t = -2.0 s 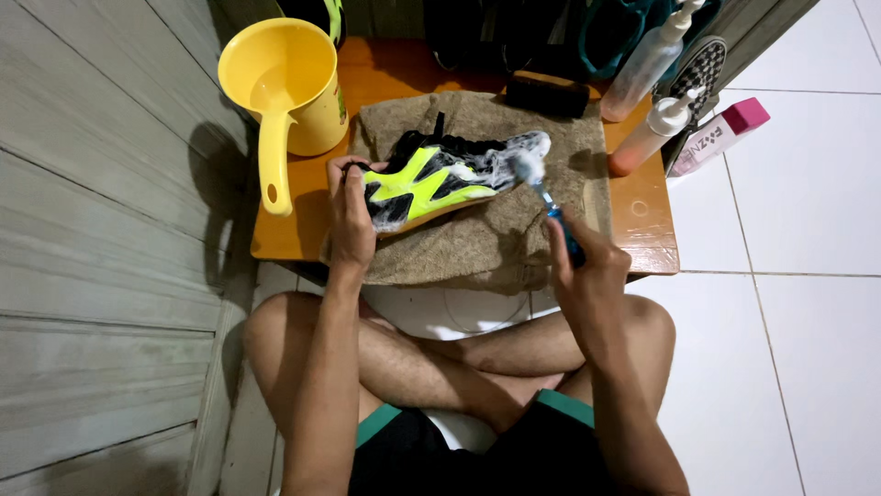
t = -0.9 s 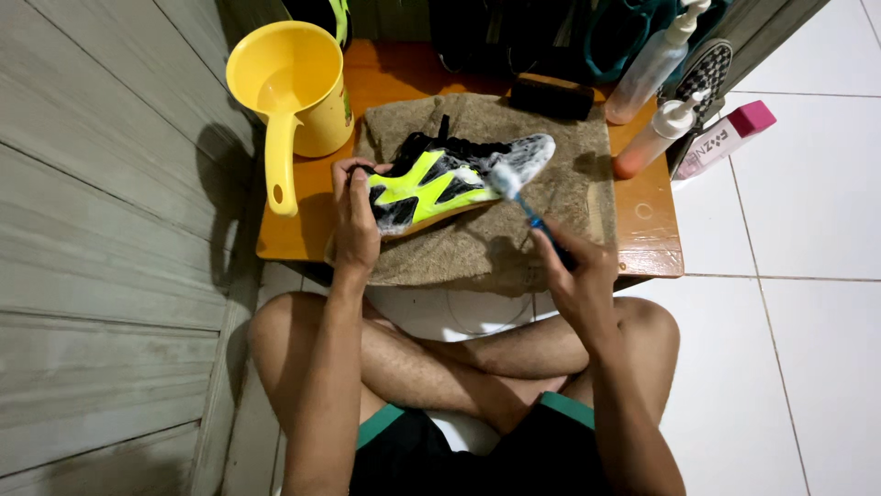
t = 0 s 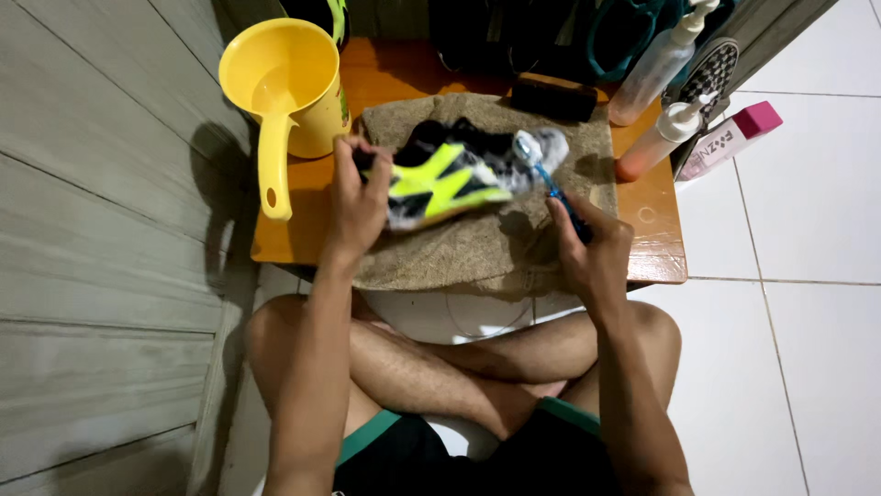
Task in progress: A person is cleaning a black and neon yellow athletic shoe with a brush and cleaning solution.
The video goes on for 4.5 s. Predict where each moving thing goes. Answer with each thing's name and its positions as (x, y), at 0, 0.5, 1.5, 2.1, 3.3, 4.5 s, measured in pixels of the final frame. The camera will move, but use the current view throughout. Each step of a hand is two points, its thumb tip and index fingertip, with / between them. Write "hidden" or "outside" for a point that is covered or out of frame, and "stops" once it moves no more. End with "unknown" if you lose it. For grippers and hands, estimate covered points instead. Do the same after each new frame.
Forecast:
black and neon yellow athletic shoe: (457, 172) (448, 135) stops
blue toothbrush: (552, 187) (548, 155) (508, 185) (473, 194) (433, 202) (421, 154)
left hand: (395, 156)/(379, 160) (382, 122)/(378, 127) (376, 125)/(380, 137) (376, 127)/(383, 135) (367, 131)/(381, 127) (360, 132)/(375, 127)
right hand: (548, 204)/(547, 199) (543, 174)/(534, 167) (508, 195)/(509, 186) (483, 202)/(481, 192) (440, 210)/(439, 197) (431, 173)/(433, 161)

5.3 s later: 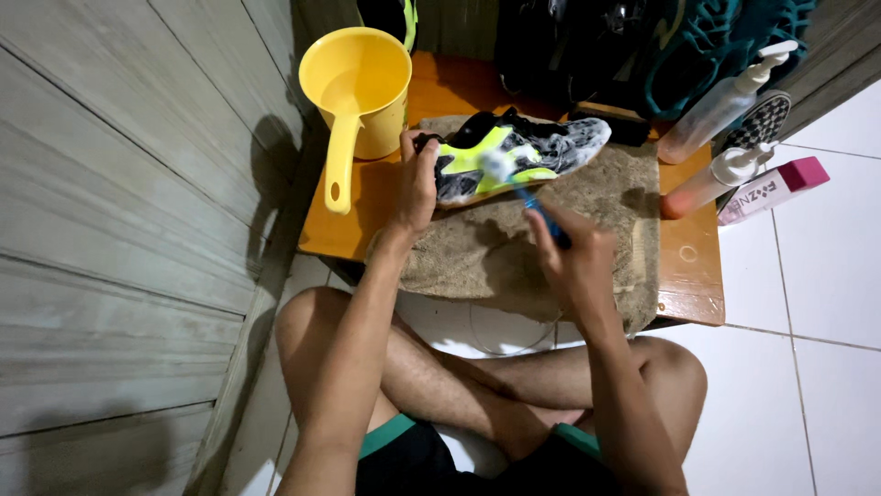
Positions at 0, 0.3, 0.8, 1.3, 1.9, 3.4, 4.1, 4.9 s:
blue toothbrush: (527, 200) (543, 194) (533, 174) (521, 201) (488, 217) (556, 200) (517, 207) (543, 180)
left hand: (452, 142)/(455, 143) (444, 138)/(447, 140) (447, 142)/(451, 141) (441, 140)/(445, 141) (433, 140)/(437, 139) (440, 143)/(447, 144) (437, 141)/(446, 143) (445, 142)/(449, 141)
right hand: (519, 223)/(522, 213) (533, 217)/(535, 207) (535, 192)/(539, 182) (527, 214)/(529, 206) (490, 232)/(495, 223) (561, 212)/(551, 208) (514, 224)/(518, 210) (542, 196)/(542, 187)

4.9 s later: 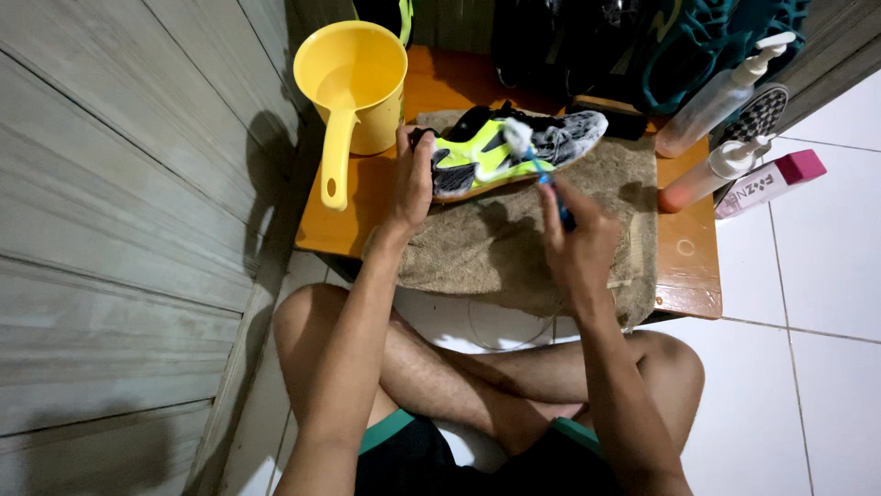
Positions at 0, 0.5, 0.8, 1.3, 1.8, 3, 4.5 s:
blue toothbrush: (541, 175) (524, 176) (482, 186) (503, 204) (536, 203) (548, 187) (517, 205)
right hand: (539, 191)/(540, 182) (515, 195)/(516, 189) (479, 207)/(483, 196) (502, 223)/(504, 214) (542, 214)/(533, 210) (542, 204)/(536, 190) (524, 215)/(522, 213)

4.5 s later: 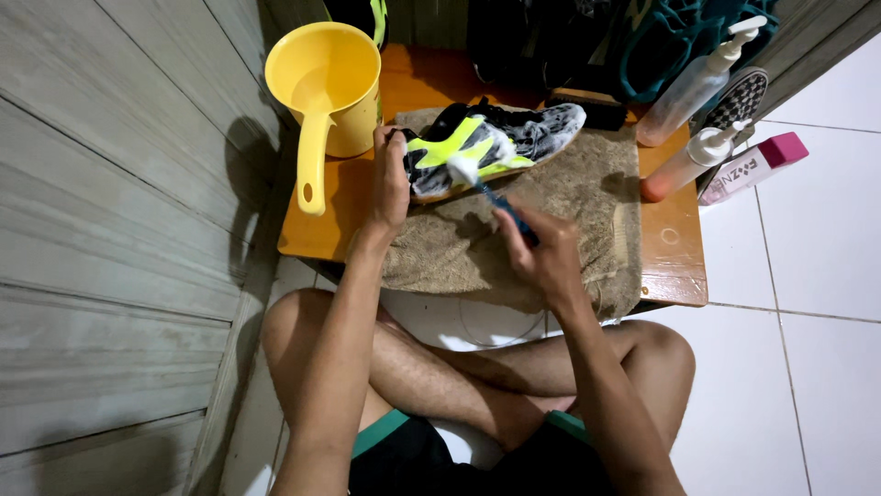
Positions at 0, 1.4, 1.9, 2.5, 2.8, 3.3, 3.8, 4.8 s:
blue toothbrush: (497, 201) (522, 182) (509, 191) (535, 183) (534, 186) (503, 201) (538, 182) (544, 181)
right hand: (504, 211)/(503, 208) (522, 199)/(522, 188) (497, 218)/(497, 212) (531, 198)/(524, 196) (528, 200)/(521, 198) (509, 212)/(507, 208) (528, 200)/(526, 194) (538, 197)/(532, 190)

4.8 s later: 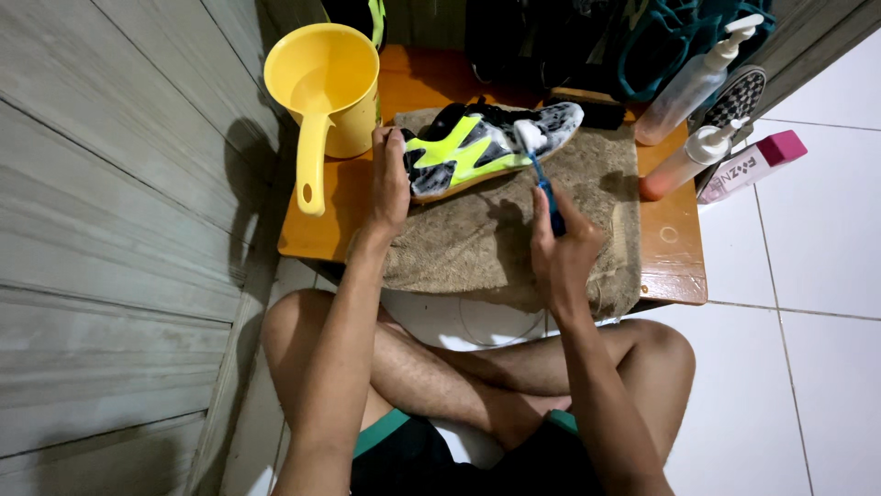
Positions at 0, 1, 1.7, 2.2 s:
black and neon yellow athletic shoe: (480, 146) (483, 149) (481, 157) (479, 168)
blue toothbrush: (542, 180) (556, 188) (580, 181) (597, 190)
left hand: (404, 134)/(418, 139) (433, 135)/(426, 135) (427, 147)/(417, 144) (410, 157)/(404, 152)
right hand: (536, 196)/(531, 189) (552, 199)/(551, 193) (576, 191)/(578, 190) (589, 200)/(586, 199)

